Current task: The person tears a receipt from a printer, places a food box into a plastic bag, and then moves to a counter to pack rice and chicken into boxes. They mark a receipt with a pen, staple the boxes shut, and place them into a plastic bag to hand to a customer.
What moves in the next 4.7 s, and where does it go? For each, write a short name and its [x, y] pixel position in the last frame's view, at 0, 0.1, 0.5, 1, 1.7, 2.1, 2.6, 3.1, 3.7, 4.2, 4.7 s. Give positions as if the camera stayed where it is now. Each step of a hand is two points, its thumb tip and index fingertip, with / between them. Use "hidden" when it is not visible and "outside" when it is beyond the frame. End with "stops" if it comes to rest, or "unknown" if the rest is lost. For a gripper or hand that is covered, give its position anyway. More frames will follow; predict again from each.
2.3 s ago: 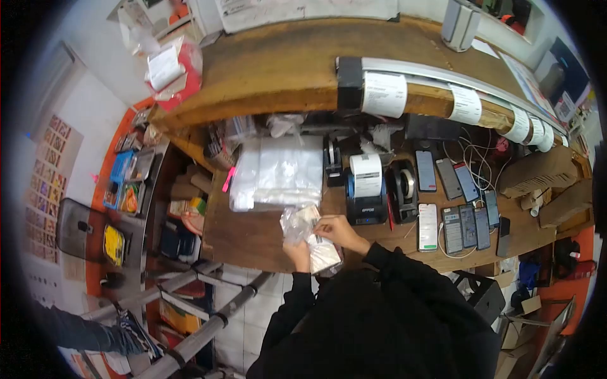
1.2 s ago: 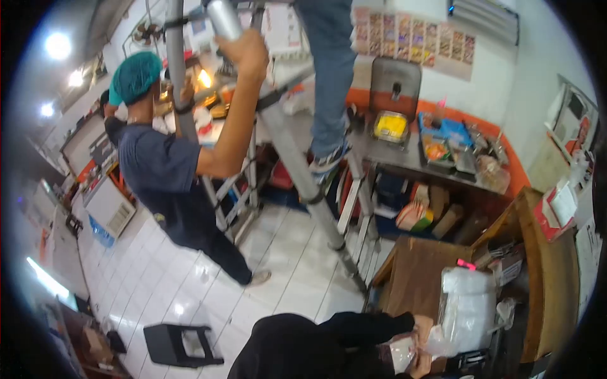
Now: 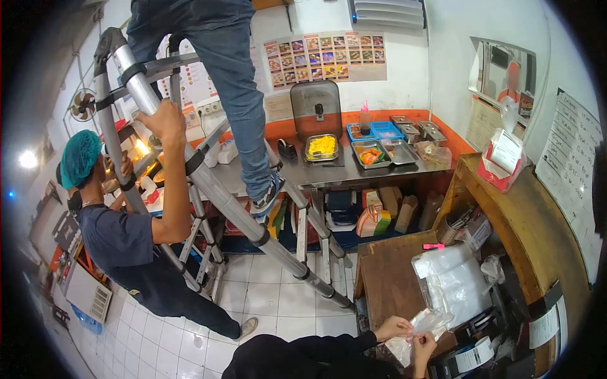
red and white food box in clear plastic bag: [412, 341] [413, 342] [410, 339] [408, 334] [412, 337] [412, 335] [412, 335] [412, 335] [412, 335] [409, 333] [446, 352]
white printed order receipt: hidden hidden hidden hidden hidden outside outside outside [405, 372] [392, 352] outside
left hand: [411, 331]/[412, 328] [411, 332]/[413, 329] [407, 336]/[412, 330] [401, 333]/[406, 328] [401, 373]/[399, 366] outside outside outside [400, 364]/[401, 358] [396, 328]/[400, 318] [445, 354]/[453, 340]

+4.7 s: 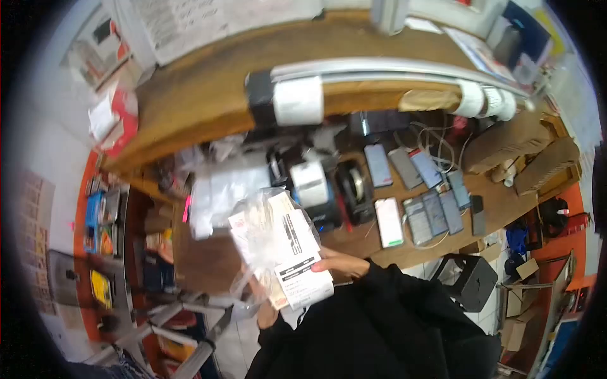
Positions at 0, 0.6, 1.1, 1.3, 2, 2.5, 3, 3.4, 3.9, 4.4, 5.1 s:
red and white food box in clear plastic bag: [275, 244] [470, 23] [433, 21] [439, 21] stops
white printed order receipt: [303, 280] [479, 29] [441, 19] [454, 20] [454, 20] [454, 20] [454, 20] [454, 20] [454, 20] hidden hidden
white receipt with black header bars: [309, 183] [309, 183] [309, 183] [309, 183] [327, 215] [379, 183] [392, 182] [397, 195] [408, 212] [404, 199] [365, 210]
white printed receipt slip: hidden hidden hidden hidden hidden hidden hidden hidden [452, 202] [386, 158] [405, 89]
left hand: [265, 262]/[259, 239] [361, 198]/[347, 184] [320, 224]/[314, 219] [312, 217]/[312, 214] [320, 228]/[317, 218] [366, 203]/[343, 178] [387, 189]/[385, 180] [395, 185]/[392, 185] [408, 180]/[407, 176] [394, 165]/[387, 172] [353, 181]/[354, 183]
right hand: [312, 267]/[300, 241] [494, 19]/[474, 16] [450, 11]/[450, 10] [456, 59]/[456, 55] [340, 222]/[336, 213] [383, 184]/[386, 162] [404, 188]/[403, 177] [412, 190]/[417, 189] [454, 194]/[463, 186] [433, 141]/[412, 119] [414, 76]/[416, 67]

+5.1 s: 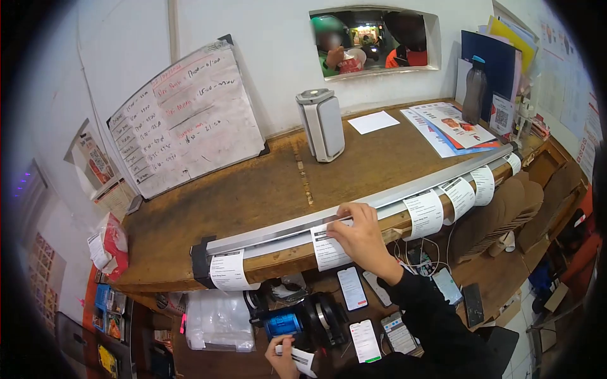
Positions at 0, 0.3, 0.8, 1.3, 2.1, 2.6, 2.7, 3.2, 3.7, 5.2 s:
white receipt with black header bars: [300, 360] [289, 372] [295, 378] [338, 373] [333, 353] [282, 367] [273, 369] [258, 372] [275, 363] outside
left hand: [286, 339]/[290, 337] [269, 352]/[277, 352] [272, 367]/[271, 360] [342, 372]/[333, 361] [339, 357]/[332, 341] [302, 371]/[292, 347] [292, 373]/[280, 352] [270, 373]/[253, 355] [288, 363]/[269, 344] outside
right hand: [335, 234]/[333, 225] [335, 250]/[338, 236] [335, 313]/[335, 293] [348, 368]/[344, 364] [353, 353]/[348, 338] [278, 303]/[272, 284] [252, 286]/[244, 263] [330, 272]/[349, 237] [405, 238]/[418, 218] [398, 116]/[402, 117]

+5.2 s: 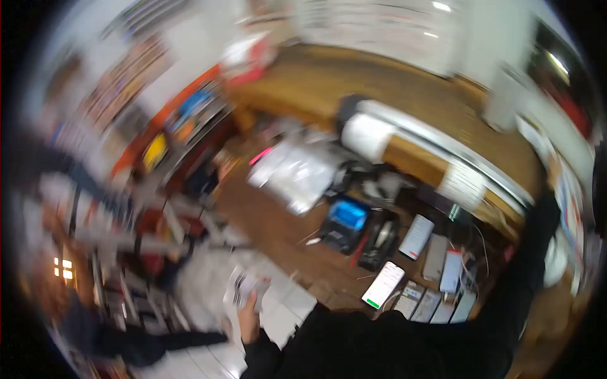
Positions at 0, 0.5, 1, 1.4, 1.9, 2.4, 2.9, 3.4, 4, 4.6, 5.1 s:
white receipt with black header bars: [246, 289] [199, 378] outside hidden hidden hidden hidden hidden hidden hidden hidden

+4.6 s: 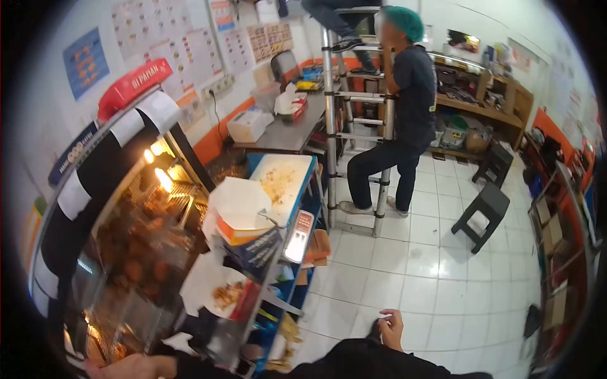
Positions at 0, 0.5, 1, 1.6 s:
left hand: [114, 378]/[89, 357] [298, 228]/[293, 227] [287, 181]/[279, 180] [278, 173]/[277, 172]
right hand: [382, 321]/[383, 314] [436, 235]/[436, 230] [372, 180]/[371, 177] [357, 167]/[354, 166]

